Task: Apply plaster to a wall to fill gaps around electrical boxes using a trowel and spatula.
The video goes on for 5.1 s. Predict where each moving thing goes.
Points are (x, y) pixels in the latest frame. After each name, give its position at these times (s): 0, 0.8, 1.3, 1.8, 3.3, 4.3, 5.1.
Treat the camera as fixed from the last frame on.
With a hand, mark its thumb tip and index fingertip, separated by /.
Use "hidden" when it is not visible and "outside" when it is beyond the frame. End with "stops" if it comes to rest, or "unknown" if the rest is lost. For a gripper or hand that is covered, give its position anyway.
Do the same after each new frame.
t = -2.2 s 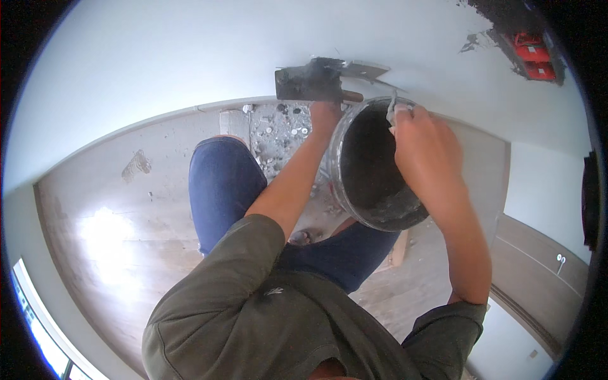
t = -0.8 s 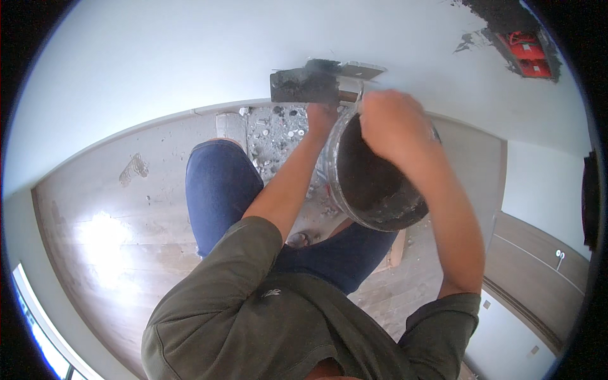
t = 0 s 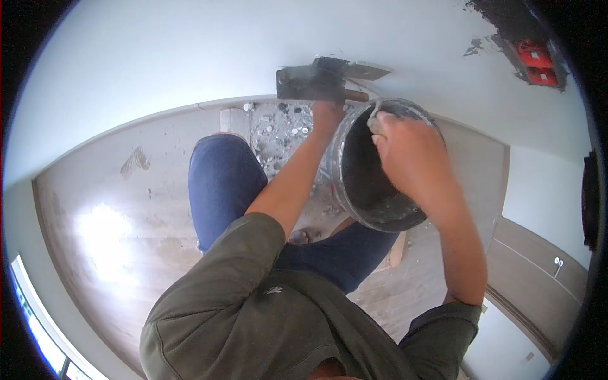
narrow trowel with wooden handle: (376, 101) (371, 83) (392, 90) (365, 102) (361, 108) (371, 89) (405, 105)
right hand: (384, 135)/(391, 131) (387, 115)/(385, 114) (399, 129)/(404, 122) (363, 138)/(367, 134) (362, 147)/(371, 129) (384, 123)/(390, 115) (410, 153)/(414, 133)

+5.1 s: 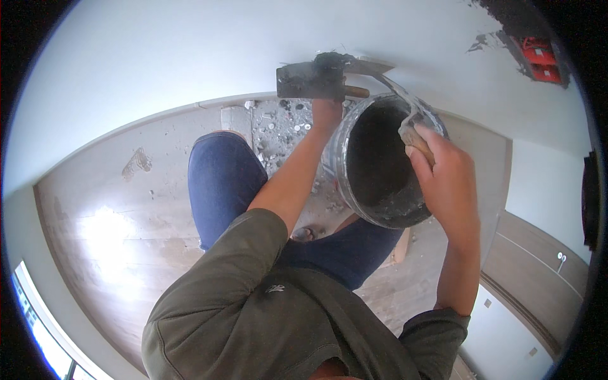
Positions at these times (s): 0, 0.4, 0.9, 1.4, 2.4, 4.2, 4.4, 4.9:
narrow trowel with wooden handle: (408, 99) (421, 116) (423, 128) (453, 171) (426, 186) (281, 95) (288, 98) (312, 96)
wide rectangular spatula with wooden handle: (313, 82) (310, 81) (296, 74) (288, 105) (369, 177) (177, 198) (182, 206) (189, 196)
left hand: (339, 93)/(342, 80) (332, 93)/(337, 80) (329, 89)/(332, 78) (326, 141)/(341, 126) (372, 200)/(371, 202) (163, 223)/(161, 220) (170, 226)/(169, 224) (179, 219)/(178, 218)
right hand: (414, 148)/(418, 128) (420, 173)/(428, 149) (421, 191)/(433, 167) (432, 221)/(446, 203) (415, 223)/(417, 209) (275, 119)/(263, 113) (287, 120)/(272, 115) (318, 121)/(299, 124)

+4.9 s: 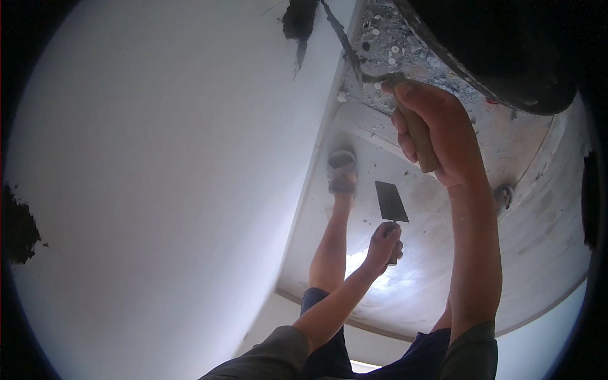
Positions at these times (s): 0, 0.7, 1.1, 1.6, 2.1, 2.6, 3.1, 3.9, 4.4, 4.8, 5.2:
narrow trowel with wooden handle: (363, 76) (308, 117) (328, 129) (384, 84) (372, 98) (372, 114) (298, 119) (297, 109) (301, 129) (352, 93) (363, 65)
wide rectangular spatula with wooden handle: (391, 205) (392, 254) (393, 258) (389, 202) (390, 202) (388, 200) (390, 202) (389, 201) (391, 201) (387, 210) (392, 199)
right hand: (400, 90)/(392, 108) (349, 139)/(340, 157) (379, 159)/(358, 163) (416, 89)/(409, 104) (406, 98)/(407, 121) (404, 124)/(396, 138) (316, 151)/(324, 138) (316, 137)/(324, 127) (322, 160)/(328, 150) (392, 117)/(366, 123) (414, 62)/(394, 83)

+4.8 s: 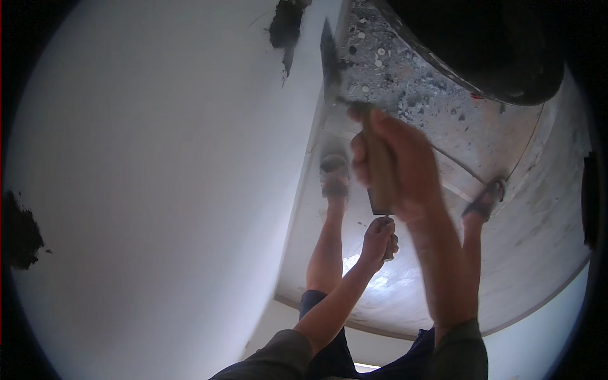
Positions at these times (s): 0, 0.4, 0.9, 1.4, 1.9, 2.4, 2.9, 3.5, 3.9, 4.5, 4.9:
narrow trowel with wooden handle: (334, 93) (343, 65) (344, 52) (350, 45) (351, 44) (361, 84) (330, 90) (270, 99) (257, 116) (285, 95) (282, 91)
wide rectangular spatula with wooden handle: (378, 209) (382, 198) (384, 197) (385, 195) (385, 195) (383, 195) (383, 198) (386, 194) (380, 194) (382, 256) (381, 180)
right hand: (374, 113)/(350, 121) (393, 58)/(374, 80) (405, 43)/(374, 63) (412, 31)/(382, 55) (414, 27)/(377, 57) (409, 80)/(400, 107) (366, 103)/(354, 111) (285, 121)/(288, 123) (286, 148)/(284, 141) (309, 120)/(299, 112) (305, 117)/(295, 111)

